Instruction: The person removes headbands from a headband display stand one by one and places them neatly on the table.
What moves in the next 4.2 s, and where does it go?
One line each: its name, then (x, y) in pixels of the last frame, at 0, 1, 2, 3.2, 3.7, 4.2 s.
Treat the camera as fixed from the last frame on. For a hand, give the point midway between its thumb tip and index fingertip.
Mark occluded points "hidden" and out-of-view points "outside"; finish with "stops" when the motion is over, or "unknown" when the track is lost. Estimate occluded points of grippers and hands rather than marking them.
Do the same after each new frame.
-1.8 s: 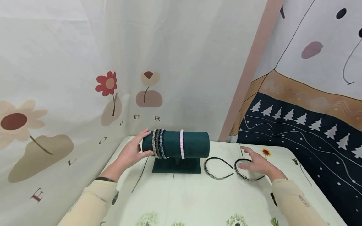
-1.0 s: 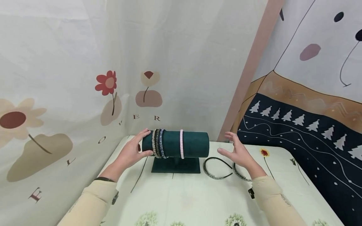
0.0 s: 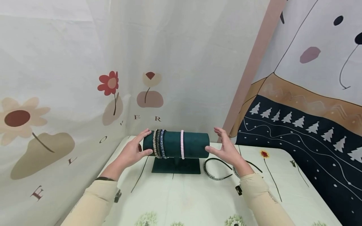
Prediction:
pink headband: (182, 144) (182, 144) (186, 145) (197, 145) (198, 145) (202, 145)
right hand: (206, 138) (176, 141) (179, 141) (190, 141) (191, 142) (194, 143)

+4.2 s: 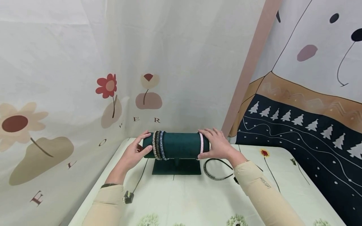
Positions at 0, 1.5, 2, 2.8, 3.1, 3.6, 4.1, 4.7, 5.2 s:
pink headband: (202, 145) (203, 144) (207, 144) (205, 143) (206, 143) (211, 142) (229, 144) (264, 157) (268, 169)
right hand: (193, 143) (196, 144) (199, 143) (199, 139) (199, 139) (205, 139) (226, 142) (259, 158) (264, 172)

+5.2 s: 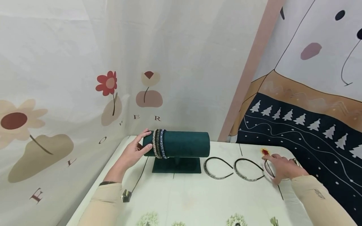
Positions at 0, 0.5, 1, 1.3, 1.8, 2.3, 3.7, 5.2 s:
pink headband: (269, 169) (269, 170) (269, 170) (269, 170) (269, 170) (277, 172) stops
right hand: (265, 172) (265, 173) (266, 173) (266, 173) (266, 172) (269, 164) (220, 121) (156, 140)

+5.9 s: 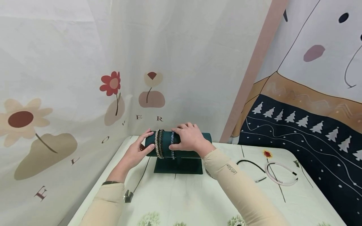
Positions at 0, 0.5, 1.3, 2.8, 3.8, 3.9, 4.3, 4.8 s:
blue beaded headband: (173, 144) (179, 144) (179, 144) (183, 144) (184, 143) (184, 143) (185, 144) (187, 144)
right hand: (165, 138) (172, 138) (173, 143) (176, 143) unknown

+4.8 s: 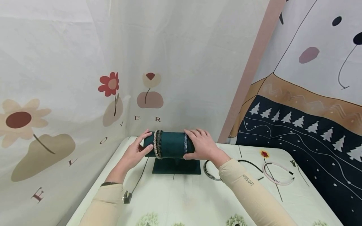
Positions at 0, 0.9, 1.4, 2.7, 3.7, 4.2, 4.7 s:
blue beaded headband: (186, 144) (189, 144) (192, 145) (202, 144) (208, 145) (207, 145) (211, 145)
right hand: (179, 144) (182, 144) (186, 143) (195, 143) (200, 144) (200, 144) (205, 143)

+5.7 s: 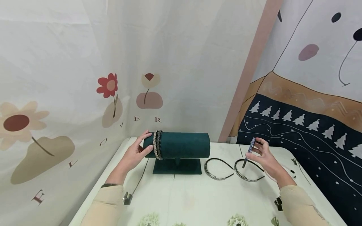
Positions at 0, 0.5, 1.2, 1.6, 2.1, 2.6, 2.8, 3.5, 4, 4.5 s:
blue beaded headband: (249, 151) (241, 162) (212, 190) (212, 194) (212, 195) stops
right hand: (248, 145) (236, 160) (208, 192) (208, 196) (208, 196) stops

